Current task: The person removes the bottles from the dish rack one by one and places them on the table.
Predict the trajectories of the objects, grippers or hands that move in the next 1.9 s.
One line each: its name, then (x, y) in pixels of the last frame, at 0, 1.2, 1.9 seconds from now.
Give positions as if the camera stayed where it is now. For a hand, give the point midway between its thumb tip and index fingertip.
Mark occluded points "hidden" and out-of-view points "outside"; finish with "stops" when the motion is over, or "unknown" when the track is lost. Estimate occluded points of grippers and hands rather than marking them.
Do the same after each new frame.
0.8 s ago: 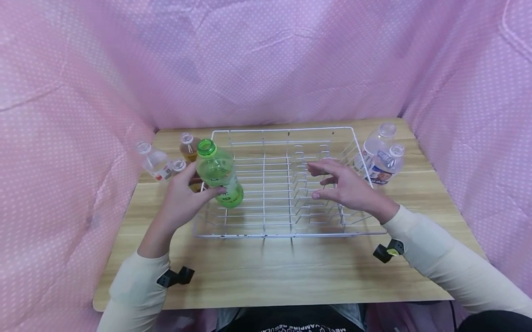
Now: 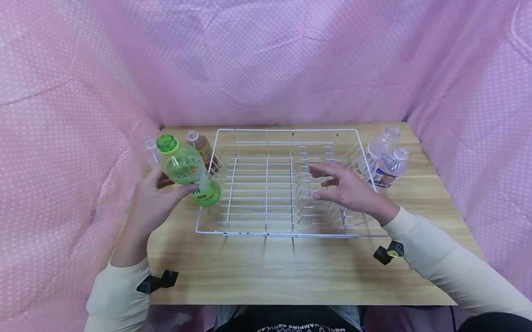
green plastic bottle: (190, 172) (163, 184) (168, 190)
left hand: (186, 173) (159, 184) (162, 189)

